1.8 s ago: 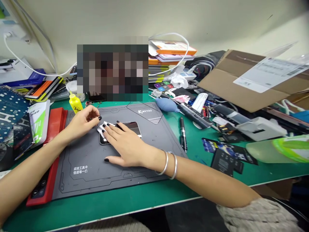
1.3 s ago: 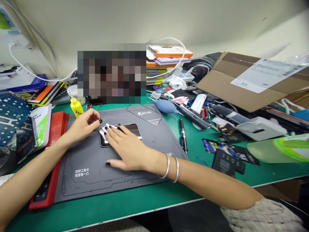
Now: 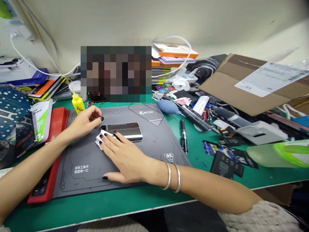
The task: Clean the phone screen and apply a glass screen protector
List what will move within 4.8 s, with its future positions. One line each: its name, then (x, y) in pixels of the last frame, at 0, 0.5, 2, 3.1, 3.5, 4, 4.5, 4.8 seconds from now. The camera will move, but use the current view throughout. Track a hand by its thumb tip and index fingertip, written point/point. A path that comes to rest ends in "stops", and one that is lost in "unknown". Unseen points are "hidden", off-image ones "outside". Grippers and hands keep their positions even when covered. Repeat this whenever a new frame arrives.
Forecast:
small white cleaning wipe: (101, 139) (103, 132) (103, 138) (115, 125) (114, 128) (118, 126) (122, 122) (107, 134)
right hand: (103, 171)/(101, 140) (105, 163)/(104, 136) (105, 170)/(104, 141) (109, 156)/(114, 130) (109, 159)/(114, 132) (110, 158)/(116, 131) (112, 152)/(119, 127) (107, 165)/(108, 138)

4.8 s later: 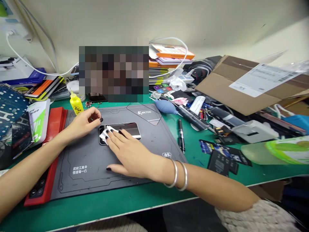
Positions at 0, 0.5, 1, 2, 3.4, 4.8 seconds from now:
small white cleaning wipe: (106, 134) (102, 126) (100, 135) (100, 134) (115, 127) (120, 127)
right hand: (106, 166)/(107, 138) (102, 156)/(100, 133) (102, 164)/(99, 137) (103, 164)/(100, 138) (119, 156)/(115, 135) (124, 154)/(120, 134)

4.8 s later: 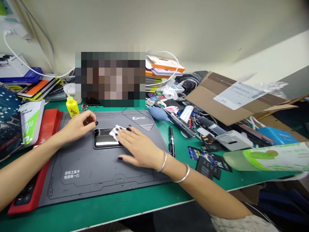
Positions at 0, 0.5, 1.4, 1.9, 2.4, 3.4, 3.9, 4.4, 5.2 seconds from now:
small white cleaning wipe: (115, 132) (119, 131) (114, 139) (121, 130) (123, 128) (123, 130) (123, 136) (126, 132) (127, 142)
right hand: (117, 159)/(114, 139) (119, 159)/(117, 138) (118, 163)/(116, 141) (119, 157)/(120, 136) (120, 153)/(121, 133) (122, 157)/(122, 136) (121, 162)/(122, 139) (122, 160)/(124, 137) (120, 168)/(125, 145)

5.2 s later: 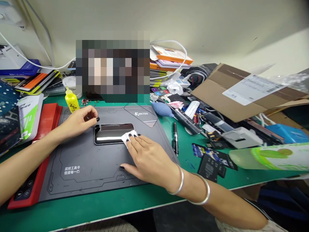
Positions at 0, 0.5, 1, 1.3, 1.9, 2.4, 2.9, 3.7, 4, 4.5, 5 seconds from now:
small white cleaning wipe: (128, 137) (128, 139) (125, 142) (128, 140) (128, 141) (126, 141) (126, 141) (127, 142) (126, 143) (125, 143) (122, 143)
right hand: (120, 163)/(126, 141) (120, 164)/(127, 143) (120, 168)/(124, 146) (121, 165)/(126, 143) (122, 168)/(127, 148) (124, 167)/(125, 149) (125, 170)/(125, 149) (131, 170)/(127, 151) (132, 171)/(125, 150) (129, 168)/(125, 152) (126, 167)/(121, 152)

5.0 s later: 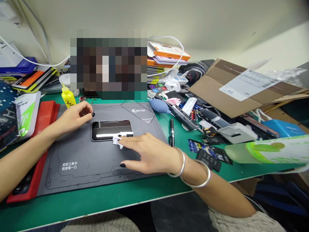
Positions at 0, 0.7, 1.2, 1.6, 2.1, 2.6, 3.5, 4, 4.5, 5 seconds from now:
small white cleaning wipe: (119, 140) (110, 140) (94, 139) (98, 130) (96, 127) (96, 127) (92, 123) (91, 123) (91, 123) (99, 123)
right hand: (122, 162)/(118, 148) (114, 165)/(110, 150) (96, 167)/(96, 148) (100, 151)/(100, 138) (98, 155)/(96, 134) (96, 155)/(95, 132) (92, 151)/(92, 127) (89, 151)/(91, 125) (89, 151)/(90, 126) (96, 148)/(100, 127)

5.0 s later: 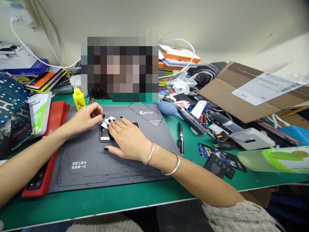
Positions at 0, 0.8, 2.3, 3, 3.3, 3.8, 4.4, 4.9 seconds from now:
small white cleaning wipe: (107, 123) (100, 127) (99, 132) (102, 134) (102, 133) (101, 134) (102, 131) (103, 128)
right hand: (104, 148)/(107, 127) (102, 155)/(101, 133) (103, 149)/(99, 137) (112, 140)/(104, 139) (111, 139)/(105, 139) (110, 140)/(106, 139) (102, 157)/(98, 138) (102, 156)/(100, 135)

